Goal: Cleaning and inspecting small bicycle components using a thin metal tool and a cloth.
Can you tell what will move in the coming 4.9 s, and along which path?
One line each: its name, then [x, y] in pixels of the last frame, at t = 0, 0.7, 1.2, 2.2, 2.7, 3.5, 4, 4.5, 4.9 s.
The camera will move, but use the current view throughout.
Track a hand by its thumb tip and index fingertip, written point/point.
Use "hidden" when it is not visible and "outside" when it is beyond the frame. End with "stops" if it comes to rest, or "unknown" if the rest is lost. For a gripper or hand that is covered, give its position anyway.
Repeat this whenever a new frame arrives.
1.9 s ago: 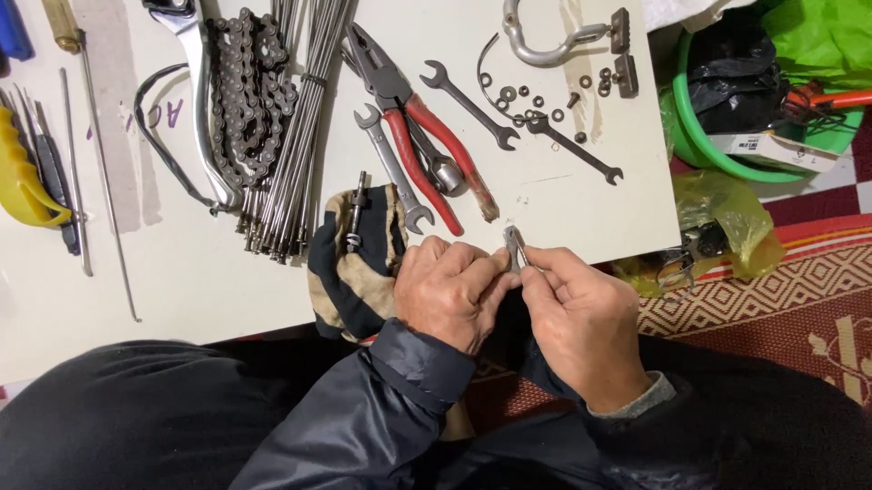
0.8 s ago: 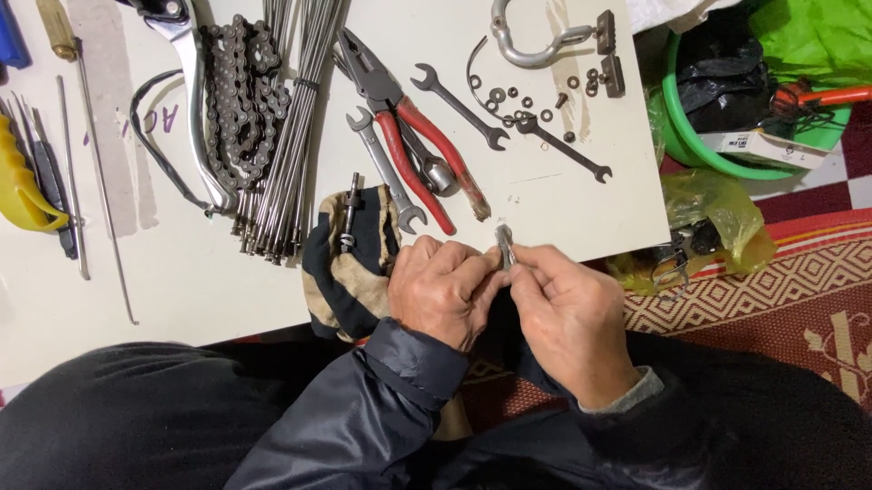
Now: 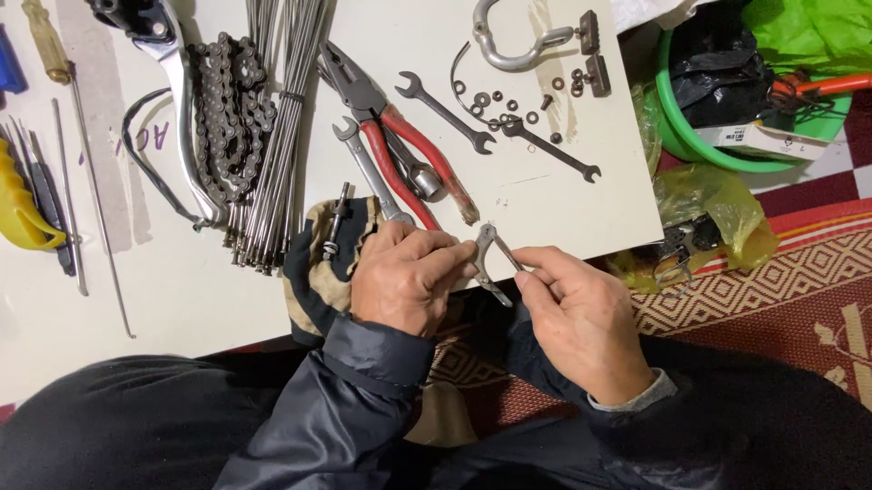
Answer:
left hand: [470, 258]/[470, 253] [463, 260]/[465, 236] [503, 299]/[463, 234] [479, 283]/[455, 234] stops

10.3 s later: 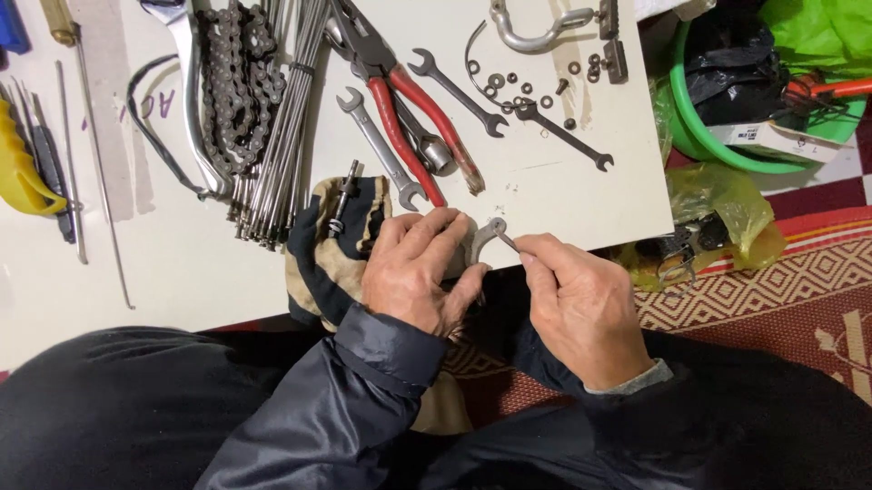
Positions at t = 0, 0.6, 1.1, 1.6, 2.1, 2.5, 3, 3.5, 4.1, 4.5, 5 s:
left hand: [482, 269]/[460, 218] [482, 270]/[464, 219] [481, 271]/[472, 226] [481, 271]/[472, 226] [485, 269]/[472, 226] [484, 270]/[473, 227] [483, 270]/[472, 225] [483, 270]/[470, 225] [483, 267]/[473, 231] [489, 274]/[474, 242] [491, 272]/[477, 243]

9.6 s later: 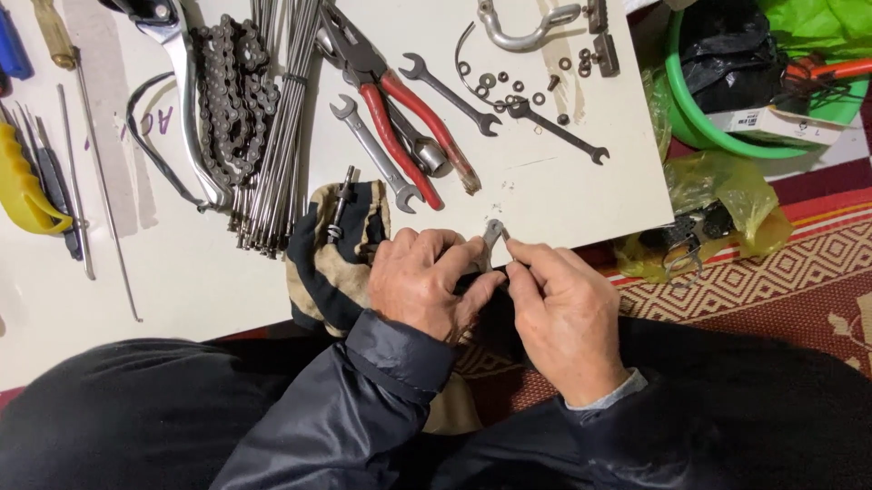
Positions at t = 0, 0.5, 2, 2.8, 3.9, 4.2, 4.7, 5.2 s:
curved silver brake caliper arm: [489, 241] [489, 242] [489, 244] [479, 257] [479, 249] [478, 249] [496, 266] [453, 250]
small flat screwdriver with amber handle: [508, 242] [509, 242] [500, 242] [513, 247] [568, 307] [567, 306] [578, 312] [556, 304]
left hand: [496, 279]/[479, 238] [497, 279]/[478, 239] [497, 280]/[476, 237] [498, 283]/[468, 253] [494, 282]/[467, 232] [492, 282]/[465, 232] [487, 279]/[489, 241] [465, 261]/[462, 262]
right hand: [514, 267]/[508, 245] [513, 265]/[508, 245] [510, 264]/[501, 248] [521, 261]/[512, 251] [513, 288]/[503, 272] [512, 289]/[503, 270] [526, 294]/[518, 291] [553, 245]/[518, 247]

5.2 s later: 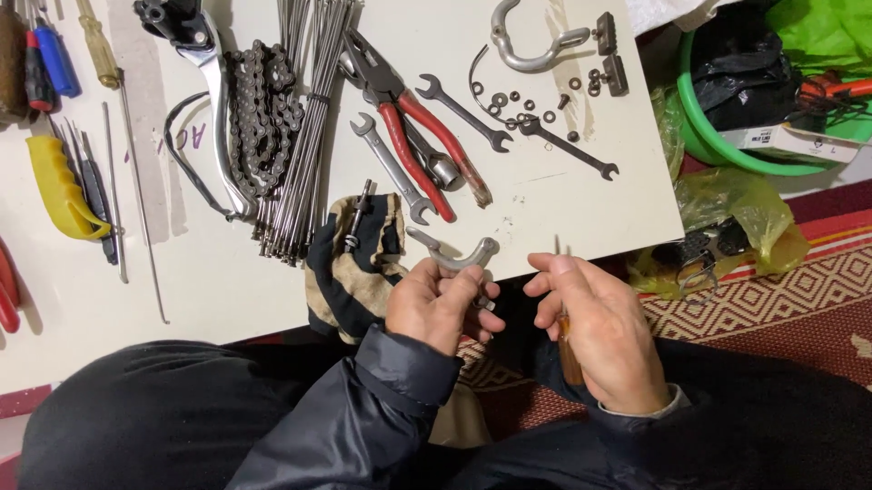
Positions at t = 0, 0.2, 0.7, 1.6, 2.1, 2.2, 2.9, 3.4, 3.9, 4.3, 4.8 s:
small flat screwdriver with amber handle: [564, 316] [530, 277] [503, 284] [497, 279] [495, 278] [496, 277] [497, 279] [495, 280] [494, 278] stops
left hand: [475, 272]/[473, 273] [472, 272]/[454, 263] [470, 270]/[446, 263] stops
right hand: [561, 258]/[527, 259] [526, 283]/[524, 254] [506, 292]/[495, 277] [499, 294]/[489, 277] [495, 294]/[486, 278] [495, 289]/[485, 276] [498, 293]/[488, 277] [497, 296]/[489, 279] [497, 295]/[487, 278] [496, 299]/[487, 280] [489, 293]/[480, 277]

